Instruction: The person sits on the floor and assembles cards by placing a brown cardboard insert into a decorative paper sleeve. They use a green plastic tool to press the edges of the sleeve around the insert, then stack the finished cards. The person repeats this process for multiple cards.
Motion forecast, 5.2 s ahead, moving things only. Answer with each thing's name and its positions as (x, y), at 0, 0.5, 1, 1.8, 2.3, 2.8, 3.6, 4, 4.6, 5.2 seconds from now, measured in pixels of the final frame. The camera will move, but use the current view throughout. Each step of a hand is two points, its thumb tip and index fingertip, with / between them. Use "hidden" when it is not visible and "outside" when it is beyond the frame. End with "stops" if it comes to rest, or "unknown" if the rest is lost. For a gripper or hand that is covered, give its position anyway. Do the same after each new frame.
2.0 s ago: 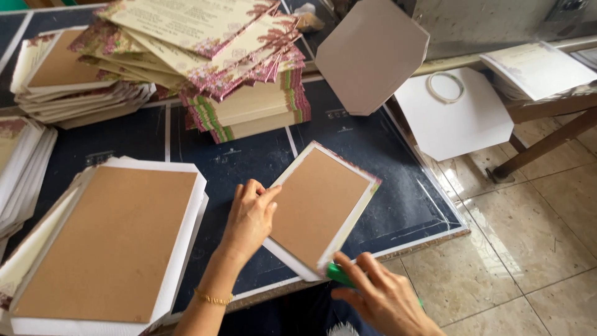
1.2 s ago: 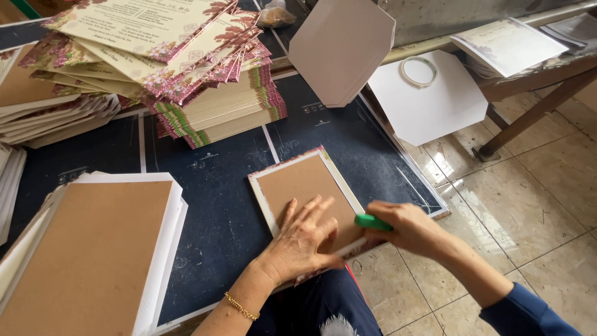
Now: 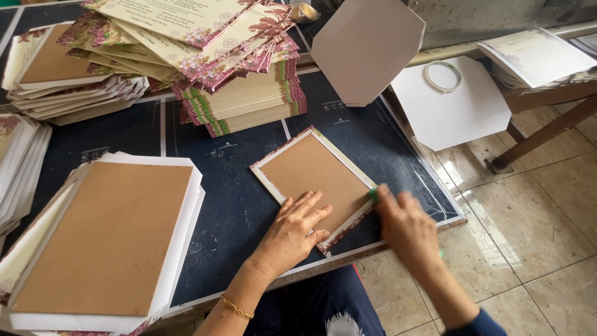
green plastic pressing tool: (403, 221) hidden hidden (379, 197) (378, 148) (391, 166) (415, 207) (423, 219) (377, 226) (387, 199)
floral card with brown cardboard insert: (315, 189) (320, 186) (319, 189) (316, 203) (316, 206) (258, 52) (173, 1) stops
floral card with brown cardboard insert: (105, 235) (105, 235) (105, 235) (105, 235) (105, 235) (105, 235) (129, 236) (298, 203) (299, 207) (298, 209)
left hand: (326, 233)/(331, 209) (378, 256)/(356, 214) (264, 218)/(233, 185) (307, 204)/(286, 166) (305, 215)/(295, 159) (181, 56)/(192, 68) (193, 213)/(194, 219) (334, 219)/(345, 210) (337, 250)/(335, 205) (303, 248)/(311, 218)
right hand: (386, 206)/(382, 188) (304, 316)/(299, 307) (356, 330)/(341, 318) (365, 193)/(358, 179) (354, 144)/(360, 137) (366, 156)/(374, 150) (395, 194)/(394, 168) (404, 206)/(403, 187) (360, 222)/(346, 201) (371, 193)/(368, 173)

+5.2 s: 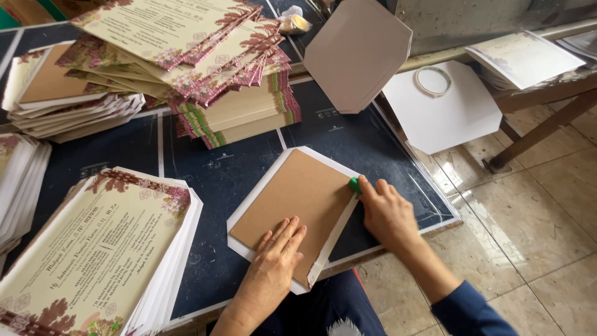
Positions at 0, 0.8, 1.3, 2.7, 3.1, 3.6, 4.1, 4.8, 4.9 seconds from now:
green plastic pressing tool: (381, 204) (397, 267) (418, 206) (377, 285) (394, 288) (397, 244) (396, 200) (325, 291) (317, 303)
floral card with brown cardboard insert: (294, 217) (310, 226) (304, 209) (305, 211) (307, 233) (306, 242) (301, 200) stops
left hand: (299, 255)/(306, 226) (324, 266)/(326, 268) (355, 242)/(338, 200) (321, 259)/(296, 221) (325, 314)/(321, 258) (336, 285)/(336, 243) (333, 240)/(323, 192) (285, 215)/(307, 204) (282, 204)/(299, 197)
right hand: (365, 199)/(361, 179) (380, 263)/(364, 257) (399, 205)/(398, 192) (351, 276)/(349, 258) (385, 275)/(368, 265) (374, 260)/(386, 251) (373, 194)/(366, 175) (311, 287)/(293, 255) (286, 301)/(276, 276)

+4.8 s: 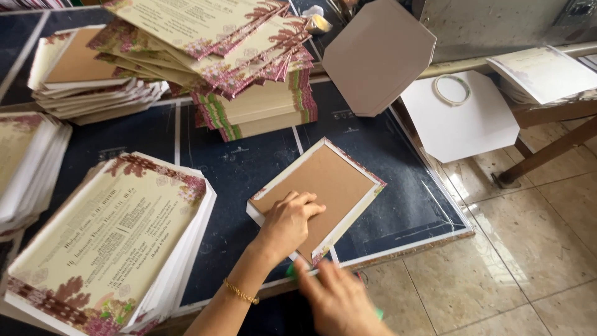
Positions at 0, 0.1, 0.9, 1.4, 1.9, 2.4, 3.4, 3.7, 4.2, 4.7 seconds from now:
green plastic pressing tool: (334, 291) (326, 302) (424, 270) (431, 232) (417, 230) (380, 278) (326, 252) (312, 245) (409, 266) (402, 179)
floral card with brown cardboard insert: (316, 201) (316, 203) (338, 221) (329, 213) (321, 204) (324, 201) (335, 207) (329, 229) (325, 225) (328, 251)
left hand: (298, 213)/(320, 204) (296, 201)/(313, 196) (364, 266)/(359, 258) (374, 276)/(365, 230) (372, 245)/(354, 205) (339, 256)/(339, 221) (285, 221)/(265, 181) (274, 245)/(264, 207) (319, 236)/(310, 199) (322, 225)/(311, 202)
right hand: (320, 286)/(304, 253) (294, 299)/(287, 272) (415, 263)/(400, 248) (397, 230)/(409, 221) (393, 216)/(393, 198) (370, 272)/(350, 240) outside/(330, 315) (294, 242)/(280, 221) (389, 259)/(377, 237) (377, 173)/(384, 166)

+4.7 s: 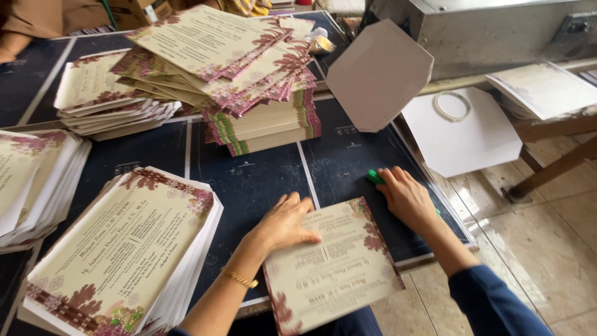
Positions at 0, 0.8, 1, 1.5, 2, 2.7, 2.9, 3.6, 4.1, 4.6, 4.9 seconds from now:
green plastic pressing tool: (402, 193) (411, 210) (422, 225) (431, 232) (434, 238) (383, 252) (392, 245) (326, 310) (384, 319) (405, 286) (431, 247)
floral card with brown cardboard insert: (329, 264) (203, 64) stops
floral card with brown cardboard insert: (124, 250) (124, 250) (121, 252) (286, 250) (319, 243) (308, 221) (311, 223) (316, 224) (330, 240) (319, 233) (310, 218)
left hand: (322, 238)/(313, 216) (192, 231)/(182, 214) (168, 266)/(165, 253) (251, 189)/(257, 183) (347, 274)/(341, 269) (347, 256)/(342, 224) (320, 282)/(320, 241) (275, 219)/(285, 204) (308, 264)/(295, 245) (343, 310)/(330, 281) (362, 261)/(346, 217)
right hand: (378, 188)/(384, 180) (387, 198)/(393, 189) (395, 212)/(402, 202) (414, 221)/(408, 198) (414, 225)/(412, 204) (370, 245)/(358, 221) (378, 237)/(367, 213) (318, 303)/(301, 279) (374, 311)/(368, 286) (377, 285)/(378, 280) (404, 248)/(404, 227)

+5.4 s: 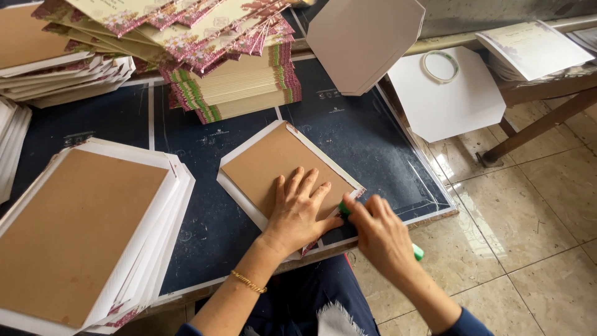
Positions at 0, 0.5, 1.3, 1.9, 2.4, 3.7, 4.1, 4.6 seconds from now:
green plastic pressing tool: (380, 231) (389, 227) (387, 273) (431, 200) (419, 192) (368, 279) (408, 260) (410, 239)
floral card with brown cardboard insert: (289, 185) (291, 190) (305, 215) (298, 199) (294, 198) (304, 199) (333, 213) (328, 202)
left hand: (338, 227)/(329, 187) (311, 234)/(315, 209) (318, 282)/(301, 227) (333, 246)/(321, 196) (333, 232)/(317, 191) (258, 209)/(265, 188) (304, 275)/(307, 241) (344, 268)/(334, 253)
right hand: (359, 218)/(348, 197) (373, 218)/(359, 191) (373, 257)/(363, 251) (389, 195)/(407, 187) (385, 181)/(384, 169) (327, 279)/(332, 246) (383, 257)/(383, 236) (383, 249)/(381, 233)

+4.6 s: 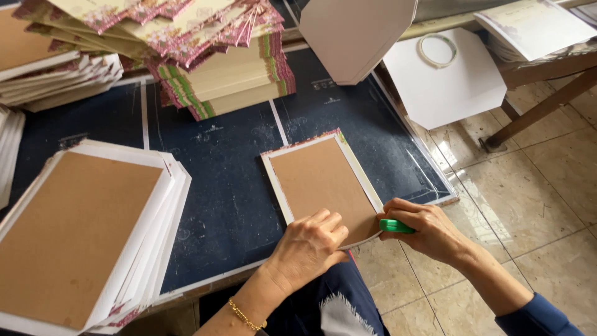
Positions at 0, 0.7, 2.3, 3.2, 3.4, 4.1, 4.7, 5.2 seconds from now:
green plastic pressing tool: (409, 227) (402, 215) hidden (370, 193) (383, 204) (405, 171) (393, 169) (399, 183)
floral card with brown cardboard insert: (325, 192) (308, 176) (313, 170) (293, 199) (295, 198) (291, 165) outside outside
floral card with brown cardboard insert: (70, 238) (70, 238) (70, 238) (70, 238) (70, 238) (70, 238) (72, 239) (142, 237)
left hand: (342, 258)/(331, 244) (350, 214)/(336, 180) (270, 207)/(265, 190) (272, 210)/(245, 173) (288, 196)/(267, 159) (231, 155)/(230, 174) (170, 228)/(120, 194) (204, 224)/(213, 224)
right hand: (381, 238)/(379, 222) (374, 202)/(367, 186) (325, 314)/(313, 306) (344, 191)/(336, 177) (354, 206)/(353, 199) (364, 160)/(370, 149) (364, 159)/(374, 153) (374, 172)/(374, 155)

